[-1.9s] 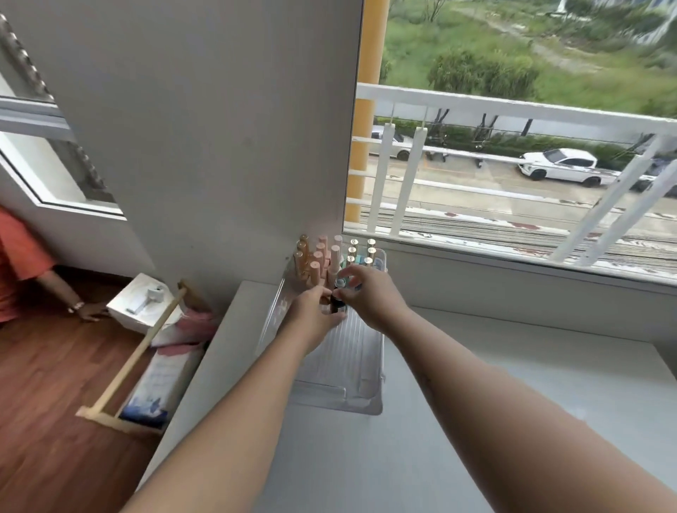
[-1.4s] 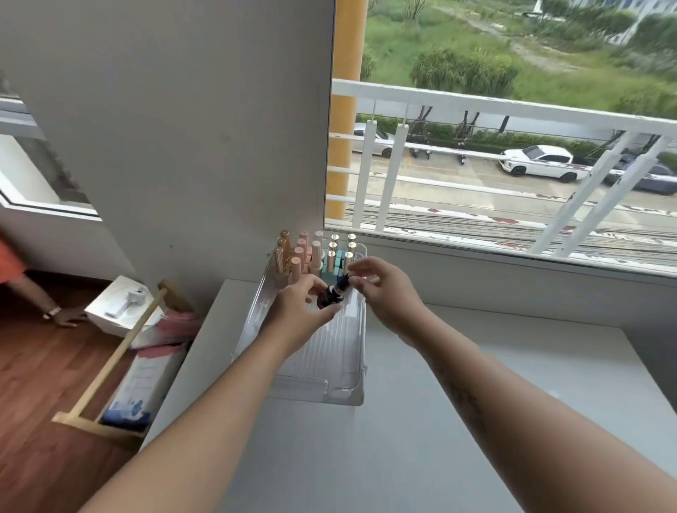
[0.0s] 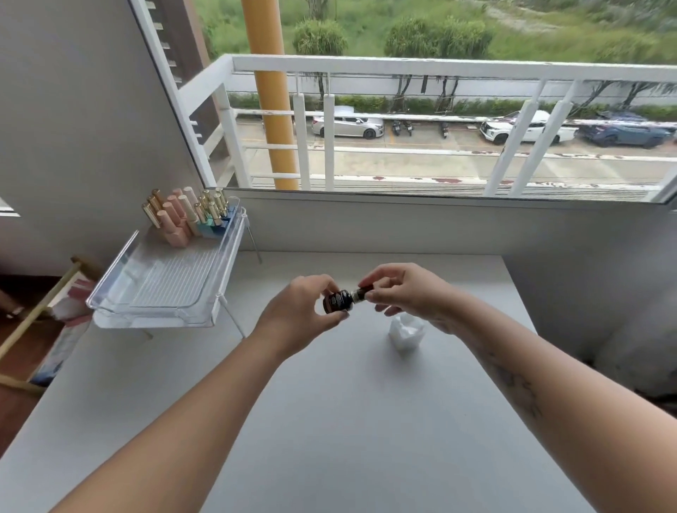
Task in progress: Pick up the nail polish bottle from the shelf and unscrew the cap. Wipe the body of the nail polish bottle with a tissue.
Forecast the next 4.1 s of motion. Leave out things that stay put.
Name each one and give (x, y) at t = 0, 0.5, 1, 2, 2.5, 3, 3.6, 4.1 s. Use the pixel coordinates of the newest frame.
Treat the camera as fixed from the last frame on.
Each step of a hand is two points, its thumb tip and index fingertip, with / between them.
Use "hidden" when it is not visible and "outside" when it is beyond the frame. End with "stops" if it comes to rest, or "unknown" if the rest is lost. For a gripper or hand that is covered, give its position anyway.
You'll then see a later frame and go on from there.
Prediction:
black nail polish bottle: (336, 303) (332, 317) (325, 321) (310, 315) (308, 321) (308, 331) (322, 337) (335, 337)
nail polish brush cap: (363, 293) (359, 311) (346, 320) (339, 318) (349, 322) (347, 330) stops
left hand: (347, 314)/(338, 300) (340, 330)/(333, 315) (328, 334)/(324, 317) (316, 322)/(310, 315) (313, 326)/(306, 320) (312, 337)/(304, 329) (326, 345)/(319, 334) (341, 344)/(333, 334)
right hand: (365, 295)/(361, 292) (352, 314)/(355, 307) (338, 307)/(348, 313) (338, 328)/(336, 322) (346, 330)/(344, 323) (347, 332)/(345, 327) (423, 317)/(416, 309) (418, 310)/(415, 314)

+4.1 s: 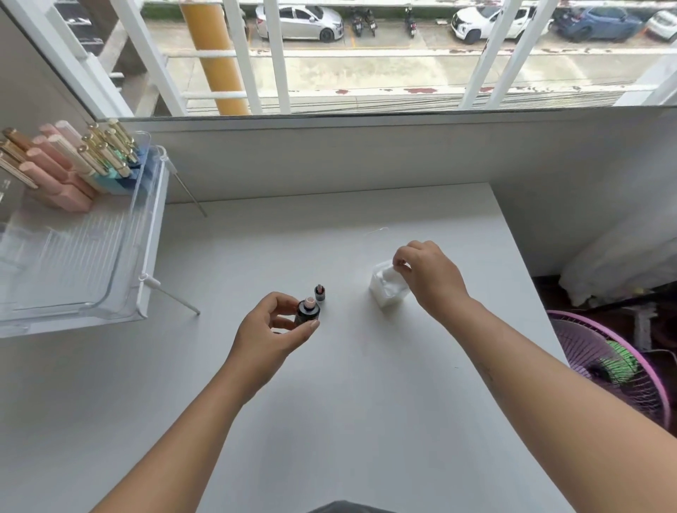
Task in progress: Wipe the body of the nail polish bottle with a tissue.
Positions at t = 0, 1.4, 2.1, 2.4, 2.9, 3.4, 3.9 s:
black nail polish bottle: (307, 312) (404, 311) (403, 319) (376, 316) (340, 325) (316, 353) (287, 371)
small white tissue: (396, 276) (431, 304) (425, 312) (397, 314) (361, 337) (333, 357) (293, 384)
left hand: (315, 320)/(303, 309) (415, 320)/(406, 304) (399, 306)/(400, 321) (370, 315)/(373, 310) (332, 329)/(336, 306) (303, 358)/(321, 345) (268, 363)/(297, 378)
right hand: (403, 263)/(399, 268) (439, 294)/(431, 305) (430, 323)/(434, 319) (395, 316)/(397, 315) (356, 337)/(360, 333) (334, 355)/(332, 358) (287, 380)/(295, 375)

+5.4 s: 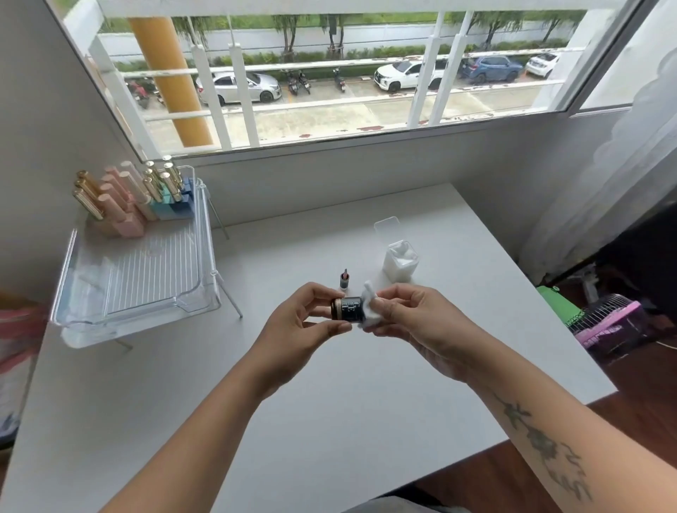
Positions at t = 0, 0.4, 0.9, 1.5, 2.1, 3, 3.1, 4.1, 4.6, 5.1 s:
black nail polish bottle: (348, 310) (341, 301) (341, 293) (344, 286) (374, 282) (448, 253) (444, 259) (444, 269) (422, 302) (373, 298)
small white tissue: (369, 305) (366, 302) (364, 296) (368, 285) (390, 282) (446, 249) (446, 247) (438, 262) (420, 296) (381, 284)
left hand: (347, 325)/(344, 304) (339, 313)/(336, 297) (345, 300)/(332, 277) (343, 297)/(341, 276) (372, 295)/(370, 276) (456, 259)/(431, 245) (445, 238)/(436, 266) (451, 281)/(440, 269) (450, 317)/(434, 297) (400, 306)/(389, 289)
right hand: (370, 300)/(367, 307) (368, 295)/(358, 296) (357, 284)/(358, 294) (366, 273)/(352, 279) (390, 274)/(383, 284) (462, 235)/(465, 249) (465, 236)/(469, 250) (457, 246)/(457, 267) (443, 290)/(451, 291) (394, 278)/(386, 285)

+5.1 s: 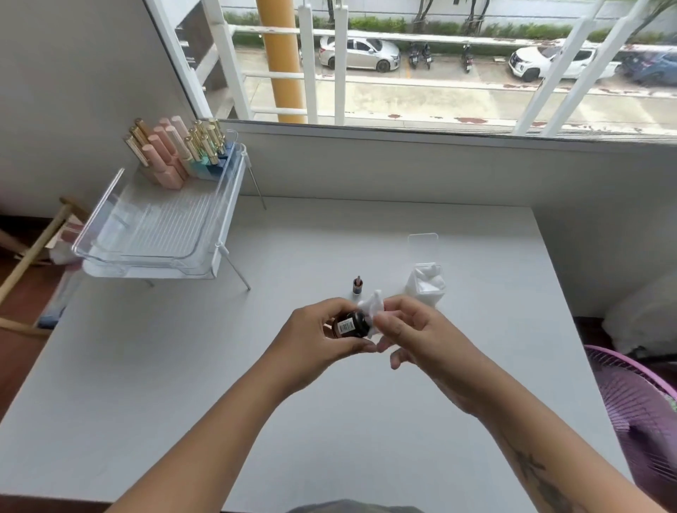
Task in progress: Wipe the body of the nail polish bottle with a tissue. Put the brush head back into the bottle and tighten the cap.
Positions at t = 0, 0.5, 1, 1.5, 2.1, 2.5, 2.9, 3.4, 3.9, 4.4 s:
black nail polish bottle: (350, 326) (311, 320) (290, 325) (273, 319) (290, 307) (312, 310) (331, 314) (344, 315) stops
nail polish brush cap: (358, 286) (358, 286) (358, 286) (355, 285) (344, 288) (363, 293) (381, 297) (380, 303) (375, 304) (373, 308)
small white tissue: (373, 311) (352, 307) (337, 319) (333, 327) stops
left hand: (377, 346)/(370, 323) (334, 332)/(327, 314) (308, 334)/(296, 323) (289, 327)/(280, 315) (308, 315)/(301, 303) (332, 318)/(323, 302) (351, 325)/(341, 305) (366, 328)/(357, 306) (368, 326)/(361, 303) (368, 330)/(365, 312)
right hand: (369, 316)/(365, 318) (361, 305)/(348, 304) (348, 312)/(348, 319) (351, 296)/(360, 285) (348, 300)/(342, 290) (374, 302)/(362, 289) (389, 303)/(377, 292) (387, 306)/(375, 291) (375, 300)/(378, 303) (372, 298)/(381, 308)

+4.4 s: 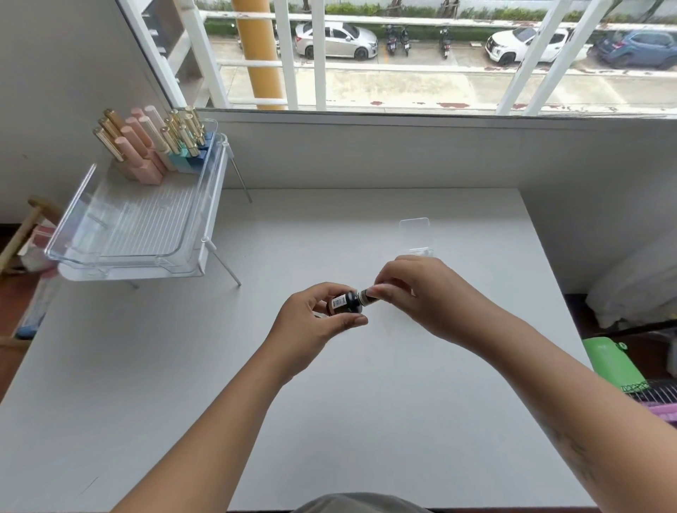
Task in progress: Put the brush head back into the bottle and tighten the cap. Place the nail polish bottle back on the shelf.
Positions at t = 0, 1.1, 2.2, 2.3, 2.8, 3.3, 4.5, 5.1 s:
black nail polish bottle: (345, 304) (346, 304) (334, 354) (336, 353) (342, 353) (358, 353) (326, 300) (143, 163)
nail polish brush cap: (369, 295) (375, 294) (364, 344) (366, 343) (373, 344) (387, 342) (346, 281) (149, 141)
left hand: (365, 318)/(360, 300) (368, 319)/(360, 300) (358, 368)/(348, 347) (358, 366)/(349, 347) (366, 369)/(358, 346) (382, 366)/(372, 346) (351, 308)/(335, 285) (123, 202)/(126, 211)
right hand: (368, 285)/(377, 294) (379, 280)/(393, 300) (366, 323)/(373, 349) (366, 346)/(365, 331) (374, 350)/(372, 328) (387, 349)/(384, 332) (346, 278)/(348, 275) (127, 130)/(136, 126)

